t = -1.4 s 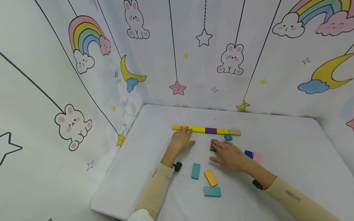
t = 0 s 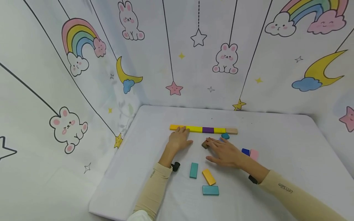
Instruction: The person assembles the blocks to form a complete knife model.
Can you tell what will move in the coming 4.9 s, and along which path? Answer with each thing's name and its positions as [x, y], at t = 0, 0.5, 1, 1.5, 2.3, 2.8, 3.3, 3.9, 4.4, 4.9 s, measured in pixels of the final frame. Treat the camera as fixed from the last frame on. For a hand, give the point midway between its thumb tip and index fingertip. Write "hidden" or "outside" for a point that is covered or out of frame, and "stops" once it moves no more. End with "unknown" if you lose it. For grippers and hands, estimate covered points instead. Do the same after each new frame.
brown rectangular block: [207, 143] [205, 142] [203, 140] [202, 138] [201, 135] stops
right hand: [207, 150] [205, 151] [200, 149] [199, 146] [197, 144] [197, 142] [197, 142] [211, 141] [220, 150] [225, 157]

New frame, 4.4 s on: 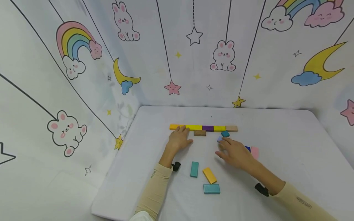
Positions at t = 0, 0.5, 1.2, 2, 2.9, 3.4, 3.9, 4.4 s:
beige rectangular block: hidden [224, 146] [218, 148] [210, 143] [212, 139] [212, 137] [212, 134] [212, 134]
right hand: [219, 148] [225, 155] [219, 157] [211, 154] [212, 149] [211, 147] [211, 145] [211, 143]

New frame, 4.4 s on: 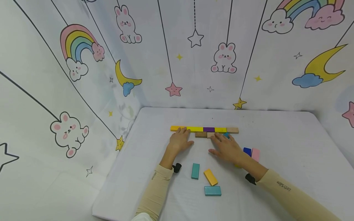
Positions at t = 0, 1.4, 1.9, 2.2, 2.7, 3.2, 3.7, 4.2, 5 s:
yellow rectangular block: hidden hidden [239, 160] [239, 160] [239, 160] [232, 157] [228, 151] [228, 150] [227, 147]
small light blue block: hidden [228, 142] [233, 145] [237, 146] [242, 149] [242, 149] [242, 149] hidden hidden
small teal block: [227, 135] [233, 138] [244, 143] stops
right hand: [212, 144] [223, 149] [233, 154] [237, 161] [238, 170] [235, 165] [232, 160] [233, 157] [231, 157]

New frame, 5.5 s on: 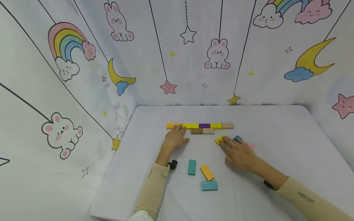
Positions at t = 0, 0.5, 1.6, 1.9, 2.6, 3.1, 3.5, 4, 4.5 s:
yellow rectangular block: [221, 140] [221, 136] [220, 132] stops
right hand: [224, 149] [223, 145] [221, 141] [221, 140] [220, 140] [221, 139] [223, 141] [222, 141] [220, 141]

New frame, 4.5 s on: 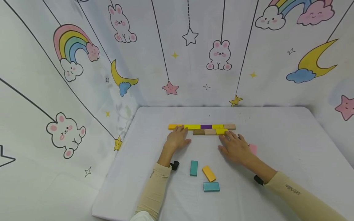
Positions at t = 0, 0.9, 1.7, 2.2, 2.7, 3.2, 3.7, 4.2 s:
small light blue block: hidden [237, 144] [233, 145] [230, 142] [229, 138] [232, 135] [232, 133] [231, 132]
right hand: [221, 142] [236, 145] [233, 153] [229, 150] [229, 146] [231, 143] [230, 141] [229, 140]

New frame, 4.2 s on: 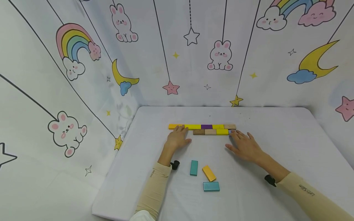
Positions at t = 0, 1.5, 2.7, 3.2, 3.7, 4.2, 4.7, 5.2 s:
orange rectangular block: [209, 173] [209, 173] [209, 174] [204, 167] [204, 155] [201, 150] [201, 146] [200, 142]
right hand: [230, 140] [221, 147] [213, 178] [211, 172] [210, 163] [207, 158] [204, 153] [202, 149]

